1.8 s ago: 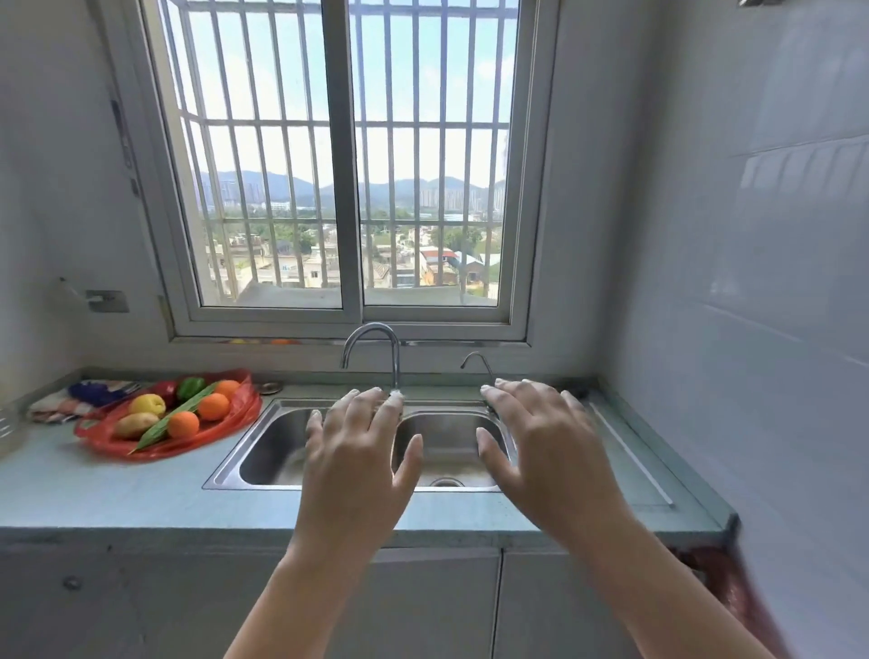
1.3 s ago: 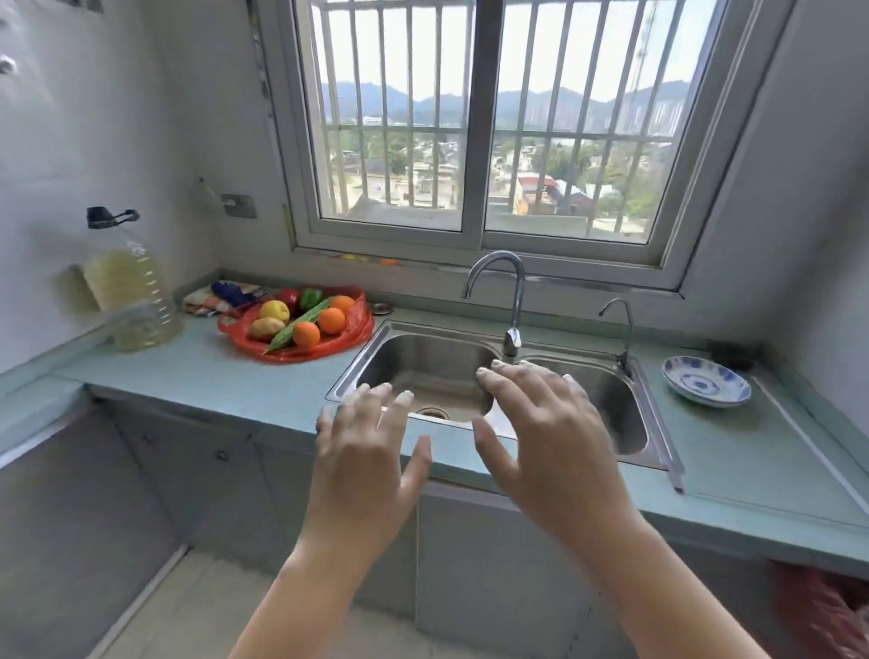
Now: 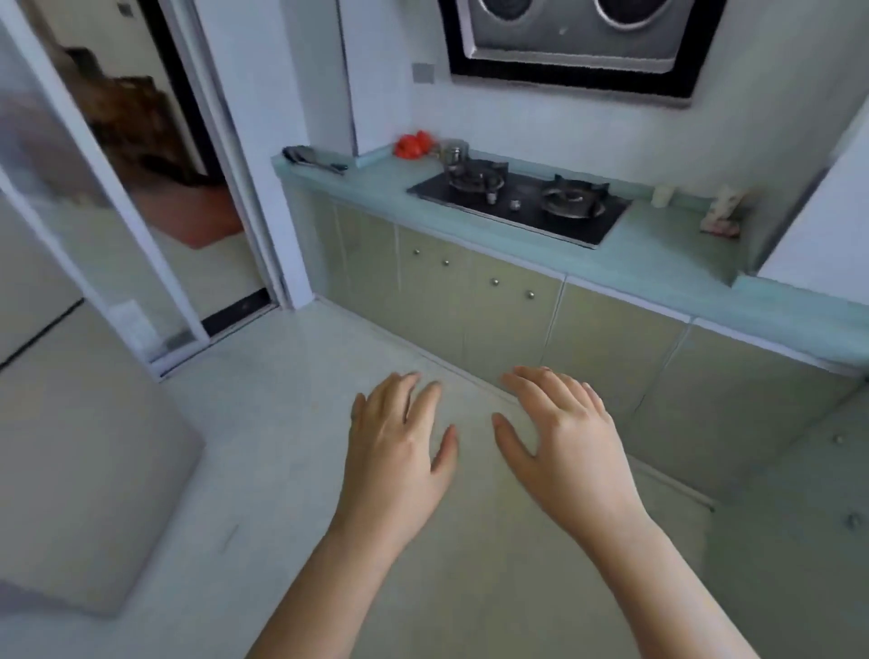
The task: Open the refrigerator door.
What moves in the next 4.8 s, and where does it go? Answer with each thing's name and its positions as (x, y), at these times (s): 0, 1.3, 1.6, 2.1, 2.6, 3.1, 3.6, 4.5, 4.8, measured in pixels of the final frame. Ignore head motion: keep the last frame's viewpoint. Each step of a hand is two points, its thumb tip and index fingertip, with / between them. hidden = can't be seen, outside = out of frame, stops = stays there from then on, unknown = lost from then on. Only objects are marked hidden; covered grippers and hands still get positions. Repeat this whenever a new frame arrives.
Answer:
left hand: (448, 426)/(431, 395) outside outside outside outside outside outside outside outside
right hand: (500, 411)/(504, 384) outside outside outside outside outside outside outside outside

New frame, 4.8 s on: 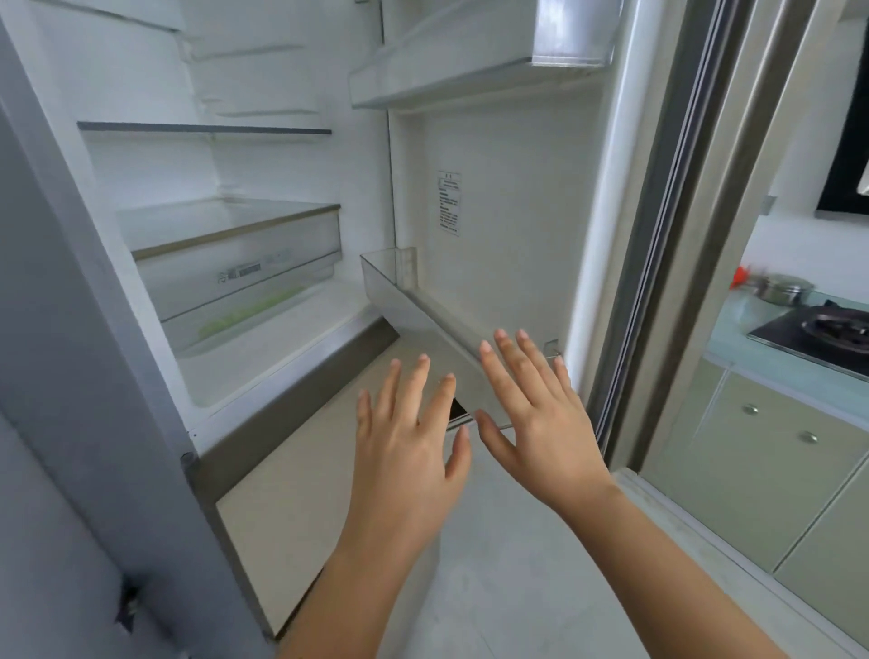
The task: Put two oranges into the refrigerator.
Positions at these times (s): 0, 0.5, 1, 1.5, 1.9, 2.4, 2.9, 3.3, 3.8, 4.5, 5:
beige upper refrigerator door: (530, 197) (610, 177) (603, 157) (566, 148) (556, 155) (577, 175) (577, 175) hidden hidden hidden hidden
left hand: (459, 427)/(443, 386) (600, 350)/(586, 321) (646, 317)/(626, 298) (615, 284)/(613, 260) (615, 272)/(611, 252) (672, 268)/(670, 259) (848, 319)/(860, 312) outside outside unknown
right hand: (478, 407)/(484, 342) (626, 354)/(634, 309) (649, 311)/(652, 282) (632, 272)/(634, 246) (627, 260)/(626, 239) (691, 266)/(692, 255) outside outside unknown

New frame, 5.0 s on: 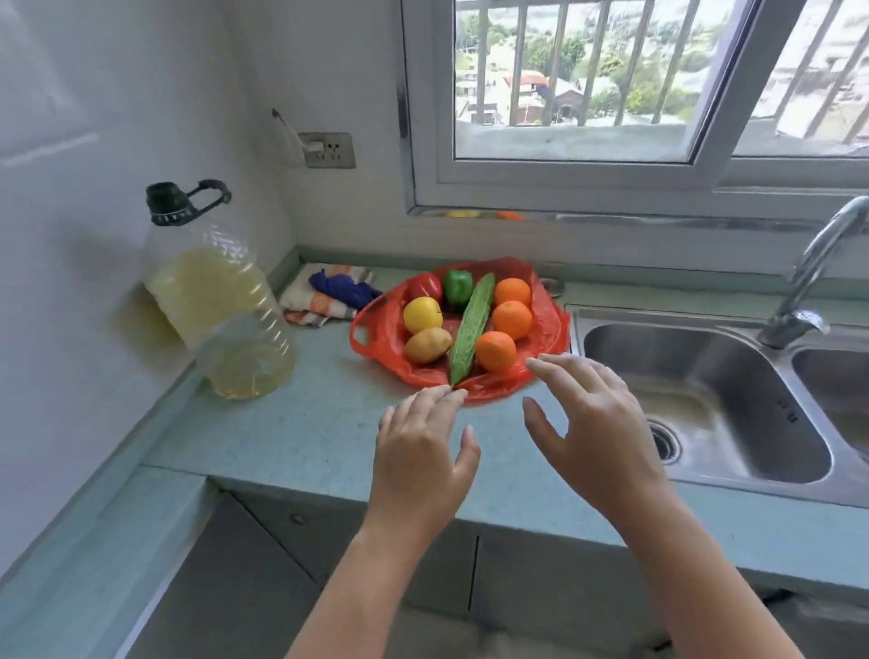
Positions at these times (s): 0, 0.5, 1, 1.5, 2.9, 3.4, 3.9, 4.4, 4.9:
small flattish orange: (496, 351) (496, 351) (496, 351) (499, 352) (556, 306) (607, 384) outside hidden hidden
orange with green stem: (512, 319) (512, 319) (512, 319) (510, 316) (630, 309) (721, 447) outside hidden hidden
left hand: (468, 425)/(461, 393) (509, 332)/(496, 324) (516, 335)/(500, 326) (518, 343)/(500, 329) (574, 311)/(564, 280) (607, 384)/(623, 364) outside unknown
right hand: (529, 394)/(531, 362) (536, 310)/(538, 302) (519, 310)/(525, 292) (503, 323)/(517, 296) (601, 317)/(659, 284) (667, 444)/(778, 424) unknown

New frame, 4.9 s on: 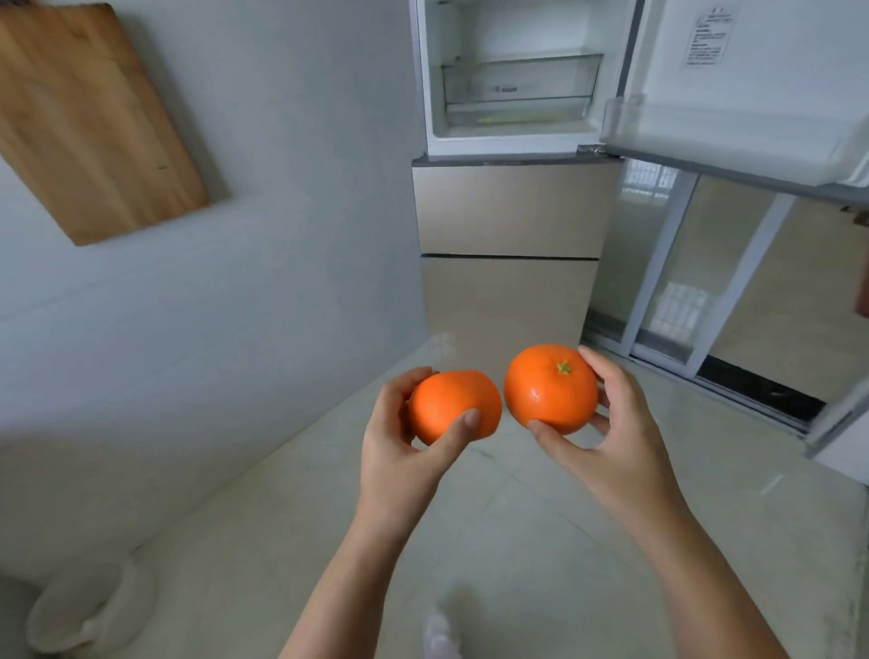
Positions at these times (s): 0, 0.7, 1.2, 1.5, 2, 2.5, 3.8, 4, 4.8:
small flattish orange: (455, 408) (443, 196) (488, 122) (491, 96) (487, 43) (493, 32) (495, 40) (494, 37) (487, 33)
orange with green stem: (551, 389) (504, 203) (532, 130) (531, 103) (523, 53) (530, 32) (521, 37) stops
left hand: (478, 421)/(441, 374) (455, 210)/(438, 196) (496, 135)/(479, 123) (498, 109)/(481, 98) (498, 52)/(486, 39) (502, 39)/(488, 22) (501, 48)/(487, 31) (496, 43)/(480, 25) (449, 89)/(442, 85)
right hand: (528, 432)/(576, 352) (493, 229)/(518, 180) (523, 149)/(542, 112) (522, 122)/(541, 87) (516, 69)/(534, 38) (524, 42)/(537, 17) (520, 45)/(530, 24) (526, 35)/(541, 21) (460, 82)/(456, 76)

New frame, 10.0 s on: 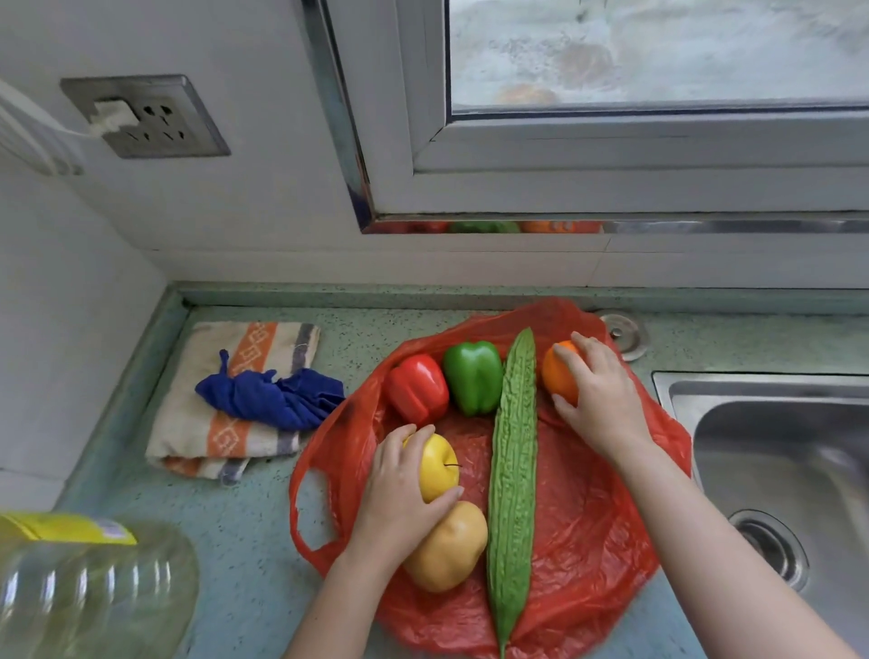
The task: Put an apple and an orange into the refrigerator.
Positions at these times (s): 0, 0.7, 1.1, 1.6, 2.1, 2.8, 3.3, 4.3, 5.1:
round orange: (568, 371) (566, 379) (600, 446) outside hidden hidden hidden hidden hidden
yellow apple: (428, 466) (426, 465) (454, 489) outside hidden hidden hidden hidden hidden
left hand: (462, 481)/(433, 415) (456, 486)/(420, 419) (509, 521)/(446, 431) outside/(686, 634) unknown
right hand: (560, 411)/(561, 355) (545, 407)/(567, 347) (562, 476)/(619, 395) outside unknown

